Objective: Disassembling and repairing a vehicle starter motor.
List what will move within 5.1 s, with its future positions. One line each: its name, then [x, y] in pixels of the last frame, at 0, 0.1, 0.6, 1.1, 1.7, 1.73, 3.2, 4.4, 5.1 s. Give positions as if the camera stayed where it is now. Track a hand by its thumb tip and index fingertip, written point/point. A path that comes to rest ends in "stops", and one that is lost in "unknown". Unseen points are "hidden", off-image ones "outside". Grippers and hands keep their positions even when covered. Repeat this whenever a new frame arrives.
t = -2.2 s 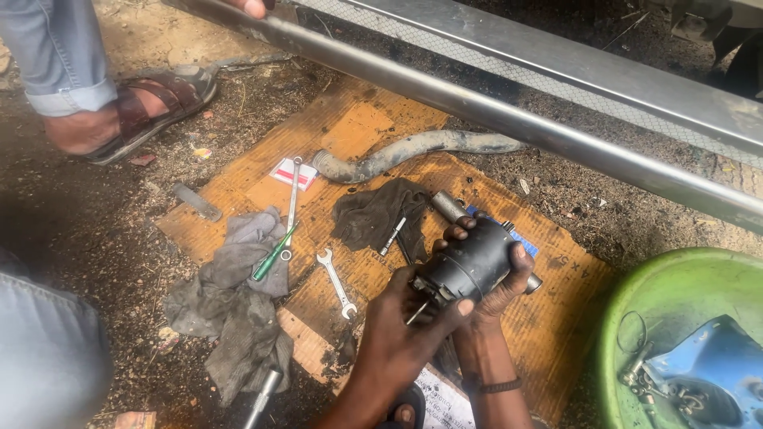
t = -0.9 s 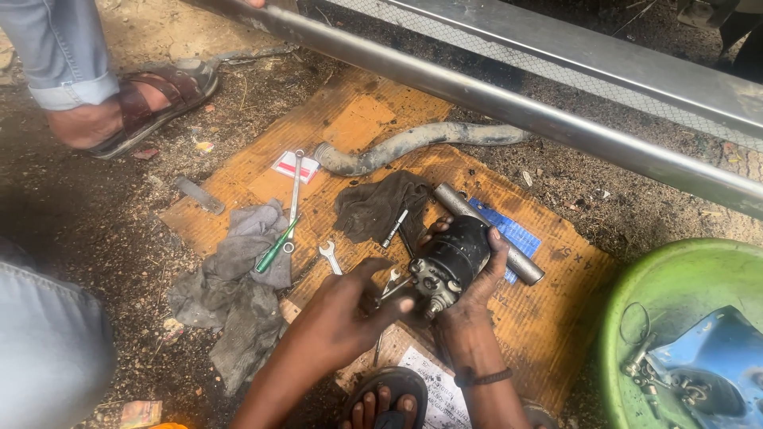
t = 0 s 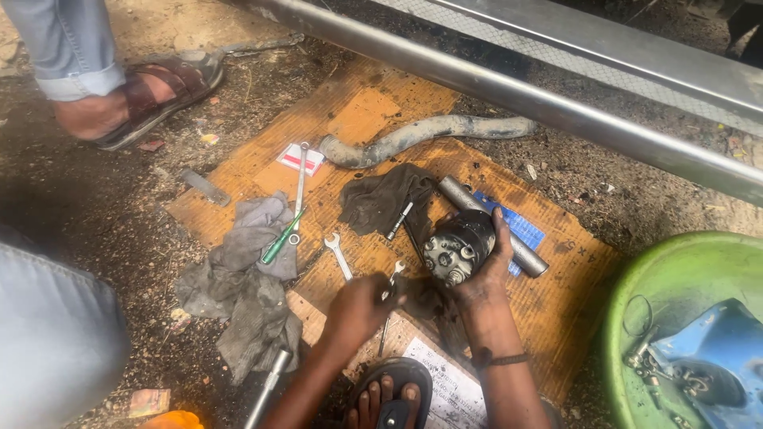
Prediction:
black cylindrical starter motor: [459, 247] [461, 252] [447, 256] [436, 260] [439, 263] [438, 262] outside hidden hidden
left hand: [400, 297]/[396, 291] [382, 307]/[389, 297] [397, 258]/[397, 229] [413, 260]/[419, 241] [427, 281]/[428, 247] [435, 288]/[432, 248] outside unknown
right hand: [500, 210]/[468, 214] [501, 214]/[473, 218] [481, 221]/[456, 226] [456, 231]/[428, 236] [460, 230]/[433, 236] [463, 229]/[435, 235] outside unknown

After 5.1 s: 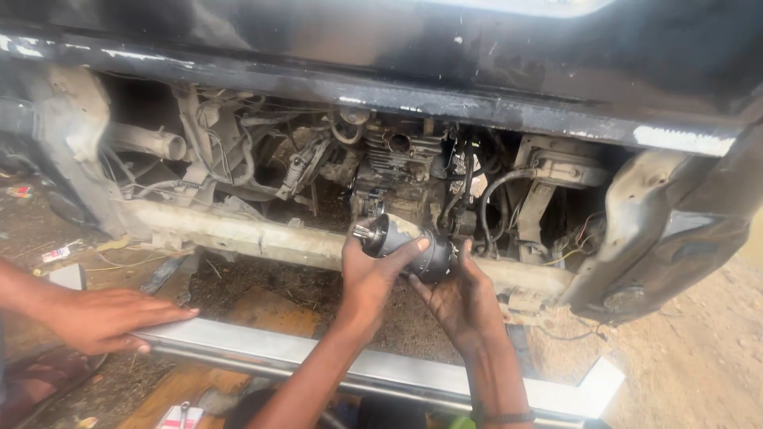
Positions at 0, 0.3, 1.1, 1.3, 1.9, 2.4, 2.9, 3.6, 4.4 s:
black cylindrical starter motor: [408, 248] [416, 206] [429, 208] [430, 208] [420, 209] [414, 202] [421, 219] stops
left hand: [426, 244]/[395, 221] [457, 214]/[402, 178] [395, 211]/[381, 205] [392, 217]/[381, 216] [409, 192]/[412, 202] [404, 187]/[397, 200] [426, 207]/[424, 211] [420, 194]/[422, 195] [421, 197]/[404, 222]
right hand: [462, 237]/[424, 247] [463, 214]/[447, 221] [453, 197]/[439, 193] [456, 195]/[439, 195] [449, 191]/[440, 202] [450, 225]/[453, 235] [458, 201]/[455, 223] [453, 211]/[442, 215] [448, 209]/[441, 215]

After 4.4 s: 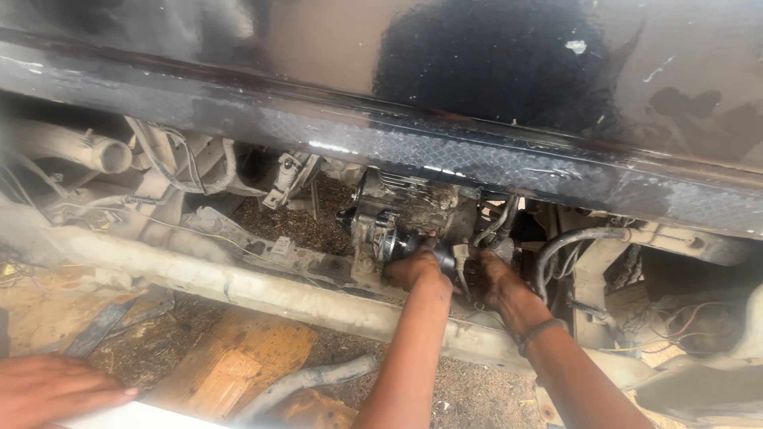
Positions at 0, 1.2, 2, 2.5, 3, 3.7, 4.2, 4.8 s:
black cylindrical starter motor: [432, 255] [426, 256] [418, 255] [429, 255] [426, 254] [406, 245] stops
left hand: [433, 238]/[405, 267] [420, 242]/[417, 244] [347, 241]/[349, 235] [343, 248]/[353, 244] [349, 245]/[352, 245] [434, 284]/[439, 248] [442, 288]/[440, 264] [430, 275]/[430, 251]
right hand: [471, 247]/[460, 253] [456, 254]/[452, 251] [450, 250]/[445, 256] [456, 247]/[451, 243] [468, 244]/[453, 240] [453, 237]/[437, 243] [467, 243]/[448, 240] [456, 243]/[439, 242]

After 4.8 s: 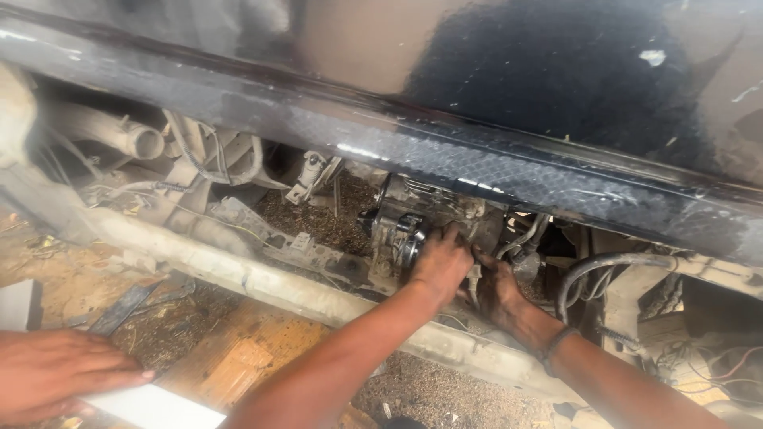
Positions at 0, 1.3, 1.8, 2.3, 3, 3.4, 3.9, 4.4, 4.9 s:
black cylindrical starter motor: [424, 251] [441, 263] [438, 260] [434, 260] [434, 258] [433, 251] [420, 247] [428, 258] [438, 264]
left hand: [450, 282]/[452, 258] [358, 254]/[358, 247] [361, 259]/[358, 255] [361, 257]/[359, 253] [369, 258]/[371, 257] [370, 248]/[371, 249] [383, 254]/[375, 251] [370, 259]/[370, 255] [375, 254]/[374, 252]
right hand: [478, 252]/[460, 250] [483, 253]/[462, 249] [486, 254]/[471, 248] [475, 255]/[457, 249] [460, 254]/[448, 252] [470, 265]/[458, 262] [456, 267]/[446, 266] [462, 253]/[452, 255] [466, 266]/[462, 271]

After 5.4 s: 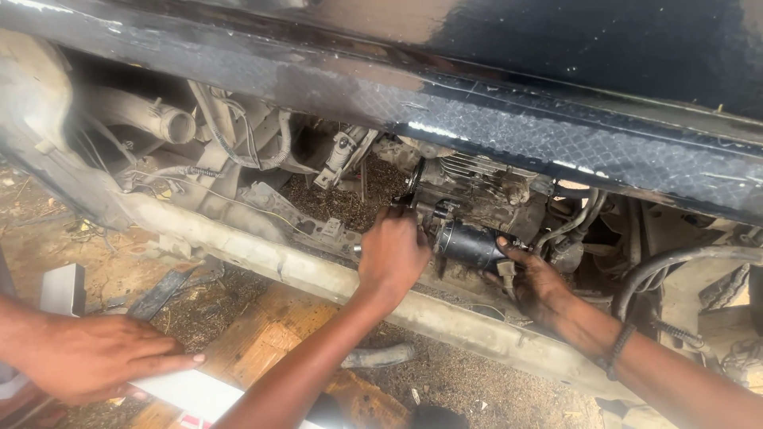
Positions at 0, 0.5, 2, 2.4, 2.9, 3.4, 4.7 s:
black cylindrical starter motor: [471, 247] [471, 245] [500, 252] [500, 252] [481, 238] [481, 240] [485, 232]
long steel bolt: [358, 249] [357, 249] [559, 259] [554, 261] [527, 249] [527, 248] [532, 242]
left hand: [413, 236]/[410, 233] [415, 238]/[410, 238] [543, 257]/[563, 247] [533, 246]/[548, 248] [491, 276]/[495, 276] [493, 292]/[496, 279] [499, 282]/[499, 273]
right hand: [500, 250]/[499, 253] [501, 247]/[498, 255] [535, 281]/[533, 275] [567, 269]/[550, 257] [557, 267]/[542, 261] [544, 262]/[538, 270] [541, 278]/[560, 261]

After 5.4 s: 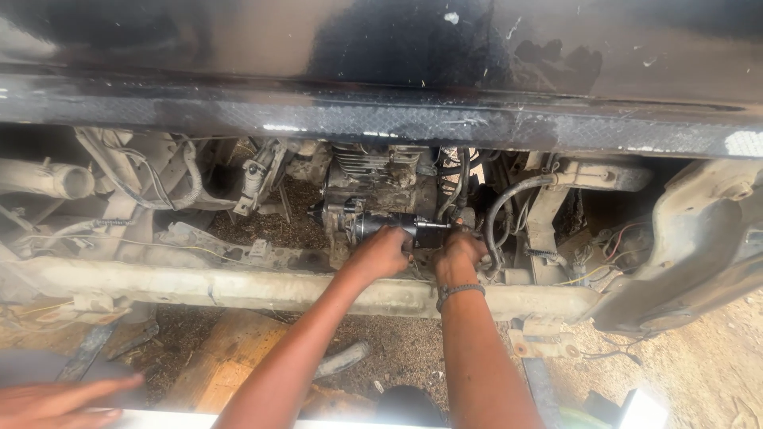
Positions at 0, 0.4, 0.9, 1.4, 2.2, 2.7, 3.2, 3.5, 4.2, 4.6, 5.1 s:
right hand: [462, 258]/[472, 254] [463, 256]/[475, 258] [471, 229]/[461, 226] [451, 246]/[463, 237] [445, 250]/[463, 250] [460, 253]/[476, 257] [461, 219]/[458, 222] [454, 226]/[454, 230] [463, 224]/[458, 220] stops

